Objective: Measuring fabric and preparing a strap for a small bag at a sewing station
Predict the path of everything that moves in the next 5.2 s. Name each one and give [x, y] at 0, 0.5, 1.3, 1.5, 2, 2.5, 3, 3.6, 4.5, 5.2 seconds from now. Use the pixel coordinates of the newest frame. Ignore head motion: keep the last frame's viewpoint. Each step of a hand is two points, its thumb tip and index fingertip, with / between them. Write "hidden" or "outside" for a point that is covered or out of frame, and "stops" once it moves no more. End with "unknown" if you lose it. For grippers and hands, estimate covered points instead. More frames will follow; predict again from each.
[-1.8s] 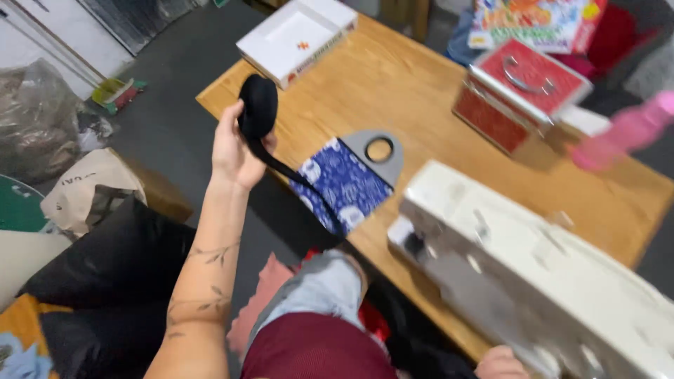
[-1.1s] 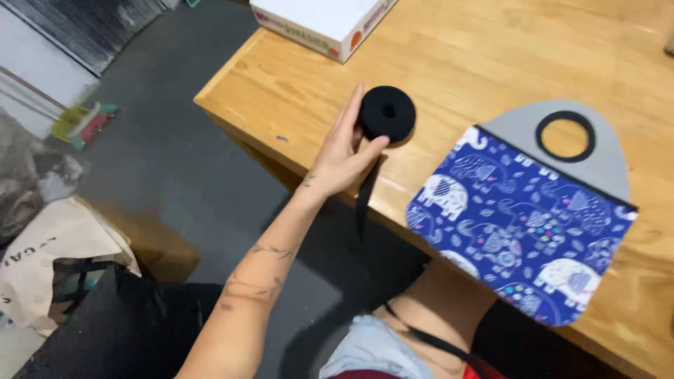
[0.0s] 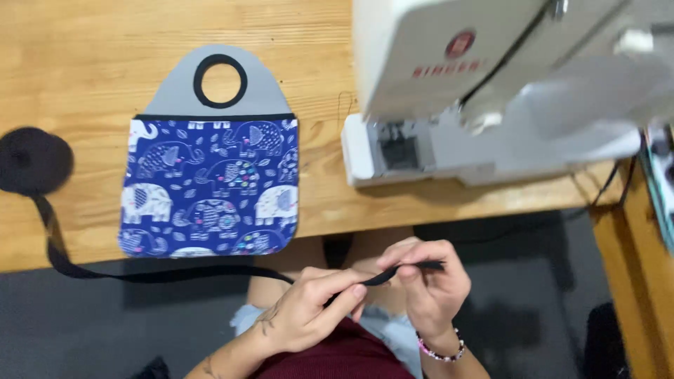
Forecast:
roll of black strap: [33, 161] [33, 161] [33, 161] [33, 161] [33, 161] [33, 161] [21, 149] [507, 355] outside hidden
loose length of black strap: [381, 277] [450, 237] [420, 309] [381, 313] [366, 302] [356, 292] [352, 324] [383, 301] [462, 302] [408, 289]
left hand: [361, 287]/[384, 271] [443, 241]/[452, 264] [432, 323]/[423, 280] [389, 322]/[386, 302] [369, 317]/[367, 313] [334, 306]/[335, 285] [58, 154]/outside [483, 368]/[510, 313] [429, 328]/[436, 337] [367, 309]/[372, 318]
right hand: [399, 274]/[405, 260] [462, 212]/[444, 205] [443, 288]/[446, 282] [388, 305]/[394, 297] [367, 299]/[377, 294] [382, 264]/[383, 259] [386, 283]/[388, 275] [512, 358]/[525, 331] outside [548, 244]/[546, 250]

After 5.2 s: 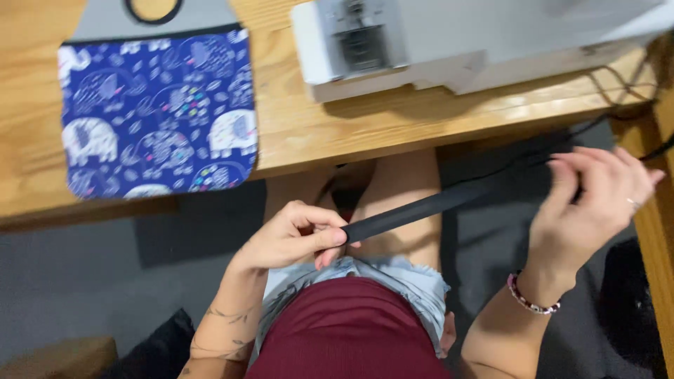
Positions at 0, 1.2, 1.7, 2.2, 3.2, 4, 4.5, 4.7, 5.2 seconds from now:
loose length of black strap: [395, 218] [327, 270] [359, 204] [375, 223] [396, 226] [386, 230] [391, 231] [399, 233] [402, 235]
left hand: [346, 238]/[354, 248] [320, 270]/[316, 241] [340, 232]/[351, 228] [372, 241]/[369, 210] [383, 243]/[384, 230] [380, 232]/[380, 224] [388, 250]/[386, 227] [385, 246]/[384, 231] [392, 249]/[397, 242]
right hand: [559, 158]/[557, 165] [346, 270]/[347, 264] [379, 229]/[392, 221] [375, 203]/[389, 212] [418, 194]/[431, 192] [377, 223]/[389, 211] [408, 208]/[422, 202] [411, 208]/[424, 204] [418, 212]/[422, 203]

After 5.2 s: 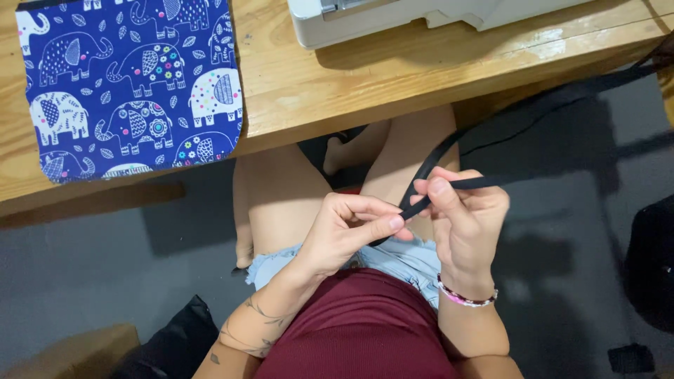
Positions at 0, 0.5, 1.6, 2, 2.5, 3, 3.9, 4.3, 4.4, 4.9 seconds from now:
loose length of black strap: [415, 208] [418, 203] [435, 219] [490, 242] [534, 221] [535, 225] [525, 217] stops
left hand: [404, 225]/[410, 217] [405, 221]/[407, 213] [420, 239]/[419, 233] [487, 260]/[491, 240] [521, 224]/[520, 224] [535, 223]/[538, 224] [512, 216]/[512, 215] [513, 215]/[512, 215] [516, 215]/[514, 214] [523, 221]/[525, 212]
right hand: [433, 181]/[437, 171] [407, 202]/[408, 181] [483, 237]/[482, 236] [504, 251]/[491, 256] [551, 223]/[553, 249] [546, 229]/[521, 223] [553, 228]/[538, 228] [551, 225]/[538, 233] [550, 226]/[530, 227] [534, 227]/[538, 237]

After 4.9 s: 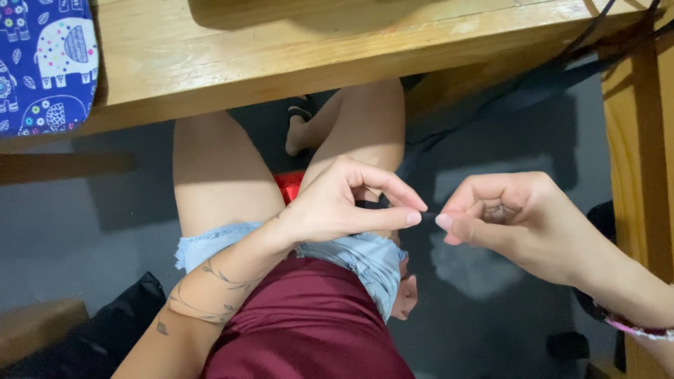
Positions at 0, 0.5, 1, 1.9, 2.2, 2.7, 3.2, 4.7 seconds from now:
left hand: [417, 221]/[424, 212] [411, 226]/[417, 221] [425, 226]/[430, 224] [414, 216]/[418, 214] [420, 226]/[429, 217] [413, 223]/[415, 225] [413, 224]/[421, 229] [424, 220]/[421, 215]
right hand: [442, 226]/[446, 237] [452, 230]/[451, 238] [435, 223]/[434, 228] [453, 220]/[432, 211] [442, 225]/[436, 226] [443, 231]/[440, 232] [445, 231]/[444, 231] [434, 212]/[442, 223]

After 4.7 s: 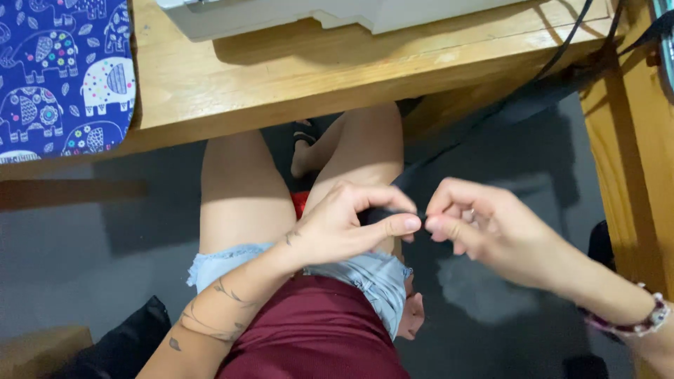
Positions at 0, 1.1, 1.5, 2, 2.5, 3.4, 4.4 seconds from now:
loose length of black strap: [421, 219] [431, 218] [430, 227] [431, 236] [436, 233] [426, 228] [433, 234]
left hand: [418, 228]/[416, 224] [422, 228]/[427, 215] [417, 238]/[424, 226] [411, 247]/[424, 233] [419, 247]/[429, 231] [403, 243]/[407, 220] [416, 228]/[422, 231]
right hand: [429, 223]/[437, 233] [437, 215]/[446, 235] [437, 221]/[444, 238] [442, 226]/[444, 253] [447, 221]/[443, 245] [449, 238]/[449, 242] [449, 247]/[444, 251]

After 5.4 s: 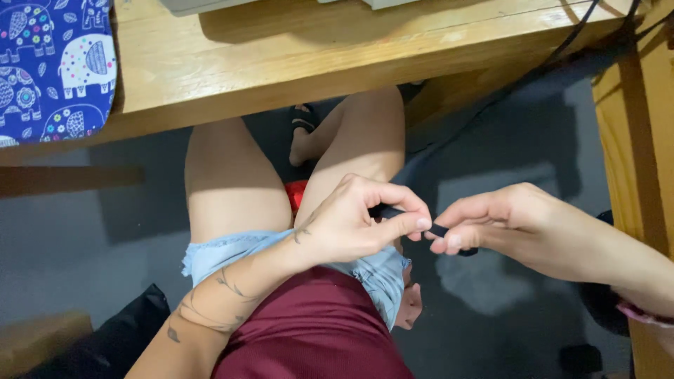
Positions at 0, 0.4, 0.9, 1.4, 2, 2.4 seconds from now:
loose length of black strap: [437, 230] [433, 232] [431, 227] [435, 237] [434, 206] [479, 199]
left hand: [427, 222]/[428, 230] [424, 229]/[425, 233] [430, 231]/[428, 237] [421, 239]/[430, 235] [425, 222]/[427, 197] [463, 204]/[467, 189]
right hand: [445, 240]/[429, 249] [446, 240]/[430, 244] [442, 244]/[432, 249] [456, 231]/[448, 250] [467, 223]/[457, 218] [501, 208]/[493, 211]

